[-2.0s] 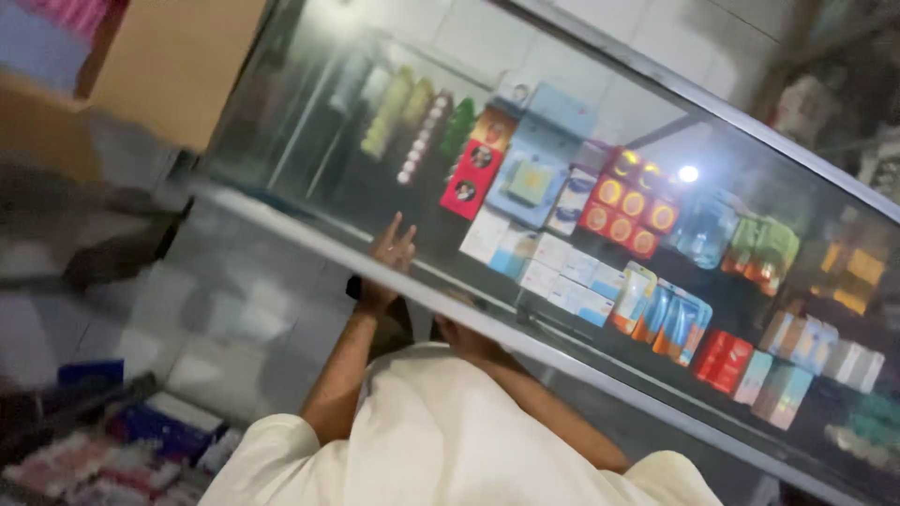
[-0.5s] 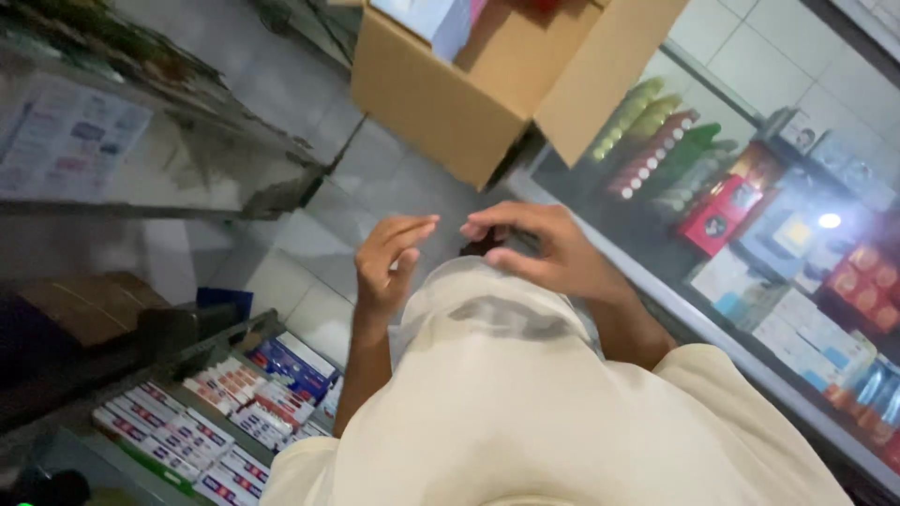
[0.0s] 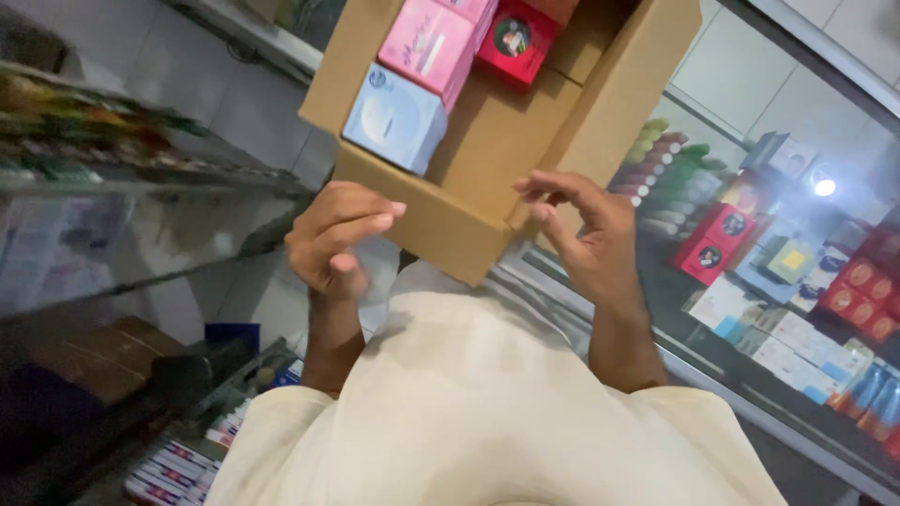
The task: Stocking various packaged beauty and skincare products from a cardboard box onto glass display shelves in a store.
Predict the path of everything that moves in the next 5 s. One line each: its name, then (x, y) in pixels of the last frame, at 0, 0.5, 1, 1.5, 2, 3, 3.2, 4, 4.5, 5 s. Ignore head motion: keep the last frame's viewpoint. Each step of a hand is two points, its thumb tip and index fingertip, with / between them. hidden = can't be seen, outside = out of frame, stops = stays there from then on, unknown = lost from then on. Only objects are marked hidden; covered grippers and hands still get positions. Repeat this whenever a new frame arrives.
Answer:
red box with round portrait: (515, 39) (515, 39) (512, 39) (502, 58) (498, 72) (477, 243) (511, 327) (590, 461) (635, 343) (688, 276)
left hand: (341, 279)/(397, 225) (317, 16)/outside outside (377, 1)/outside (414, 33)/outside (429, 258)/(487, 197) (455, 371)/(529, 297) (563, 480)/(601, 444) (621, 363)/(642, 313) (672, 296)/(677, 246)
right hand: (533, 205)/(532, 175) (517, 69)/(540, 68) (512, 65)/(534, 55) (507, 74)/(550, 47) (506, 89)/(544, 56) (472, 276)/(520, 249) (506, 351)/(550, 326) (579, 466)/(600, 455) (623, 352)/(648, 353) (699, 322)/(723, 311)

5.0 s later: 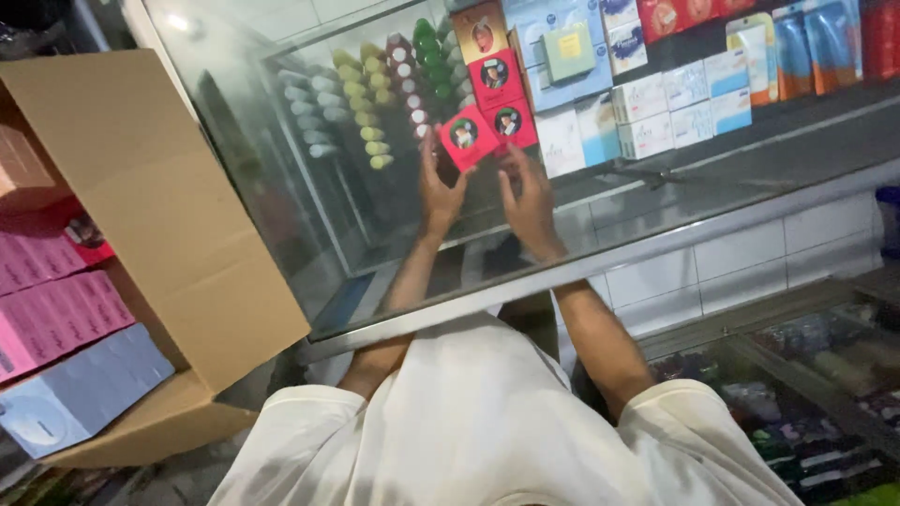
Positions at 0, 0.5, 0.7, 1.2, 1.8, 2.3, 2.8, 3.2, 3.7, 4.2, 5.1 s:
red box with round portrait: (467, 138) (479, 69) (492, 63) (497, 65) (497, 69) (496, 73) (494, 69) (493, 68) (495, 65) (498, 64) (487, 81)
left hand: (478, 165)/(426, 127) (485, 97)/(440, 55) (499, 92)/(460, 44) (474, 62)/(457, 43) (475, 68)/(469, 46) (474, 71)/(467, 53) (474, 67)/(466, 47) (469, 74)/(460, 47) (473, 70)/(464, 43) (469, 70)/(463, 42) (485, 292)/(482, 279)
right hand: (503, 172)/(506, 143) (503, 145)/(502, 133) (508, 149)/(501, 132) (510, 145)/(506, 115) (532, 123)/(515, 94) (528, 117)/(515, 98) (524, 116)/(511, 99) (519, 117)/(509, 97) (517, 115)/(512, 106) (519, 118)/(518, 101) (512, 314)/(533, 318)

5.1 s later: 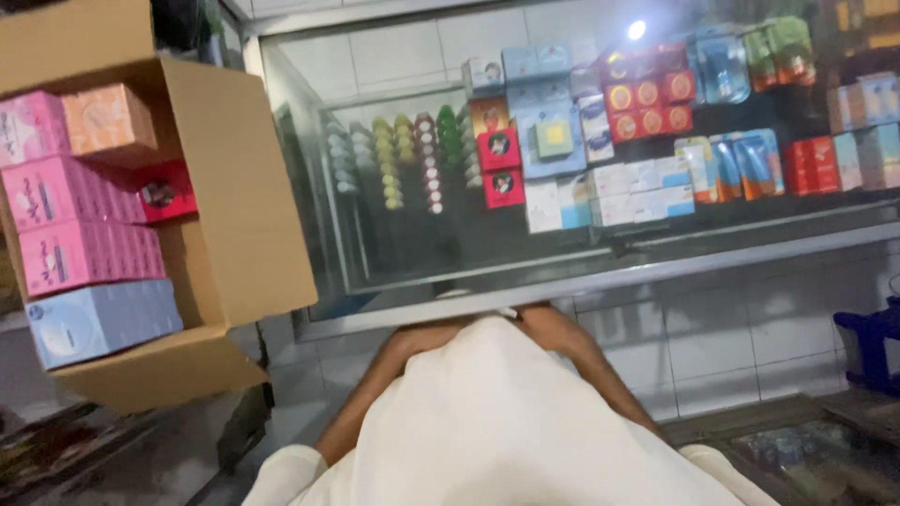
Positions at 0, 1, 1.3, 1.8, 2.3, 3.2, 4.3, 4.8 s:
red box with round portrait: (163, 193) (163, 193) (163, 193) (163, 193) (163, 193) (131, 198) (323, 385) (511, 362)
left hand: (471, 304)/(469, 302) (407, 423)/(417, 373) outside/(324, 424) outside outside outside (240, 417)/(263, 368) (502, 410)/(493, 341)
right hand: (491, 318)/(509, 331) (461, 375)/(437, 361) (397, 362)/(385, 353) (106, 303)/(94, 275) (147, 200)/(158, 182) (98, 202)/(93, 201) (337, 407)/(353, 363) (526, 375)/(527, 357)

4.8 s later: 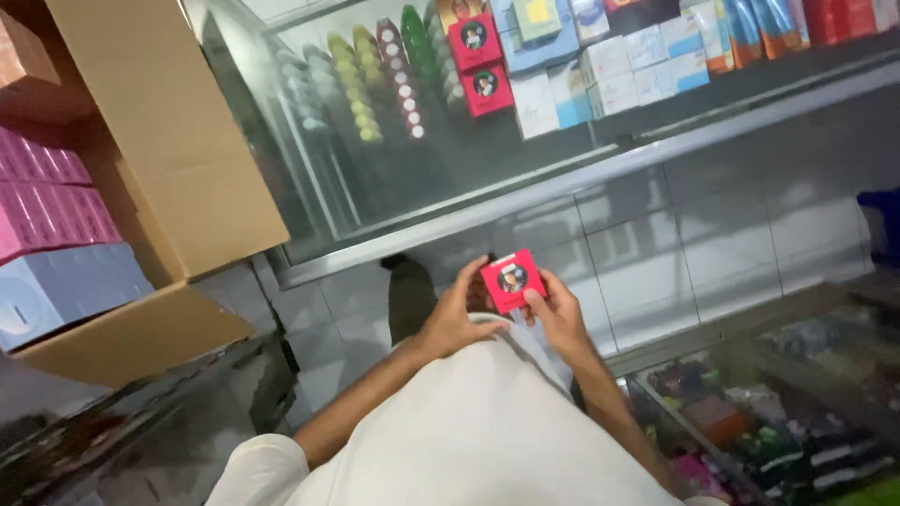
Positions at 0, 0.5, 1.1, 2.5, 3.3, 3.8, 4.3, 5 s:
red box with round portrait: (512, 281) (494, 164) (498, 98) (495, 87) (492, 88) (491, 80) (490, 87) (481, 89)
left hand: (505, 325)/(487, 255) (501, 191)/(476, 149) (500, 118)/(477, 69) (493, 68)/(475, 39) (491, 72)/(475, 42) (493, 59)/(478, 29) (491, 65)/(475, 39) (493, 219)/(483, 209)
right hand: (529, 290)/(527, 272) (512, 177)/(526, 159) (500, 126)/(521, 99) (514, 94)/(518, 71) (510, 94)/(513, 71) (507, 89)/(502, 83) (500, 110)/(500, 85) (527, 222)/(522, 222)

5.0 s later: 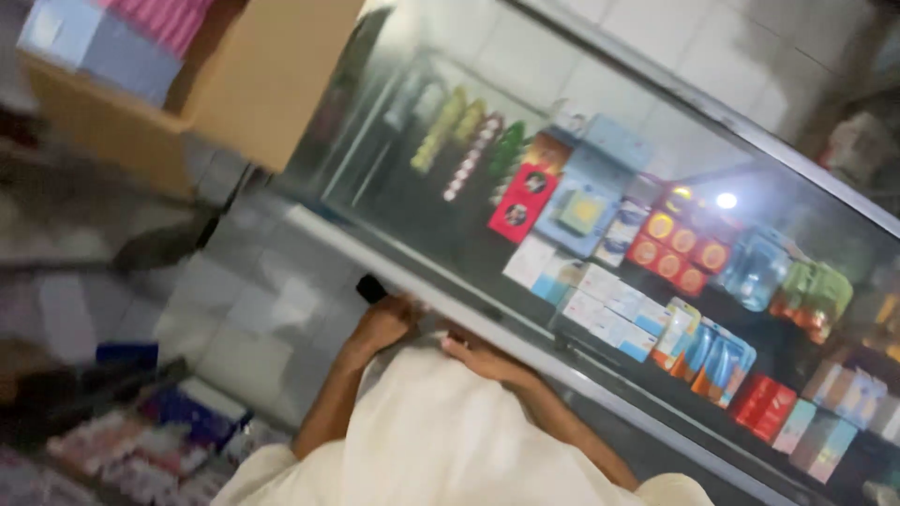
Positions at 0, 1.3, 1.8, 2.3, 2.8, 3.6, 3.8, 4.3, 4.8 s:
peach patterned box: hidden hidden outside outside outside (344, 340) (386, 321) (445, 231) (466, 229)
left hand: (421, 309)/(424, 293) outside outside outside outside (305, 358)/(348, 310) (361, 336)/(385, 291) (430, 249)/(439, 208) (462, 242)/(469, 206)
right hand: (436, 337)/(438, 332) outside outside outside outside (353, 359)/(359, 349) (392, 338)/(396, 332) (442, 256)/(467, 249) (453, 251)/(470, 232)

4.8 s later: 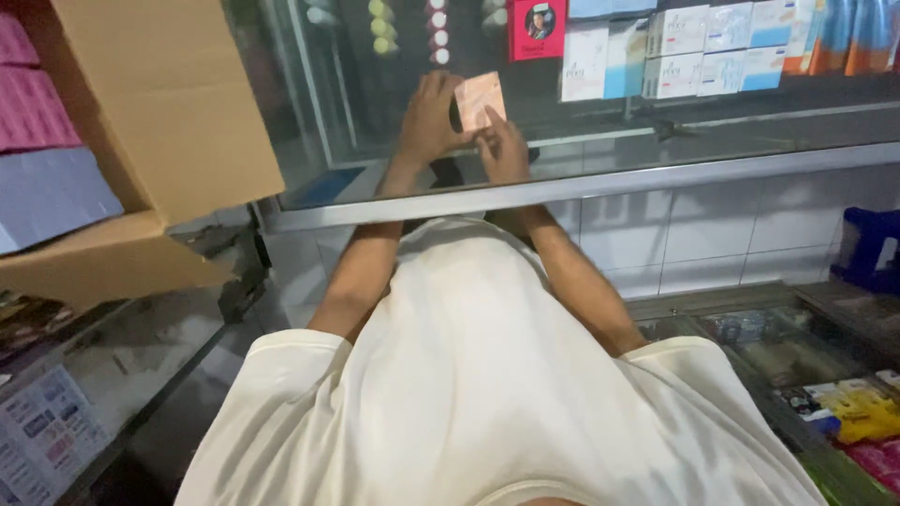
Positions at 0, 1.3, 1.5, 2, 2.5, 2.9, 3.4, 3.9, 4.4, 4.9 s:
peach patterned box: (480, 103) (530, 82) (531, 86) (523, 93) (508, 89) stops
left hand: (486, 122)/(464, 74) (520, 110)/(501, 38) (513, 116)/(502, 40) (517, 120)/(496, 52) (496, 146)/(461, 78) (432, 242)/(439, 242) outside/(61, 377) outside outside outside
right hand: (481, 136)/(485, 102) (521, 120)/(529, 93) (527, 107)/(530, 102) (516, 130)/(521, 107) (509, 168)/(504, 123) (460, 228)/(450, 211) (223, 377)/(171, 347) outside outside outside

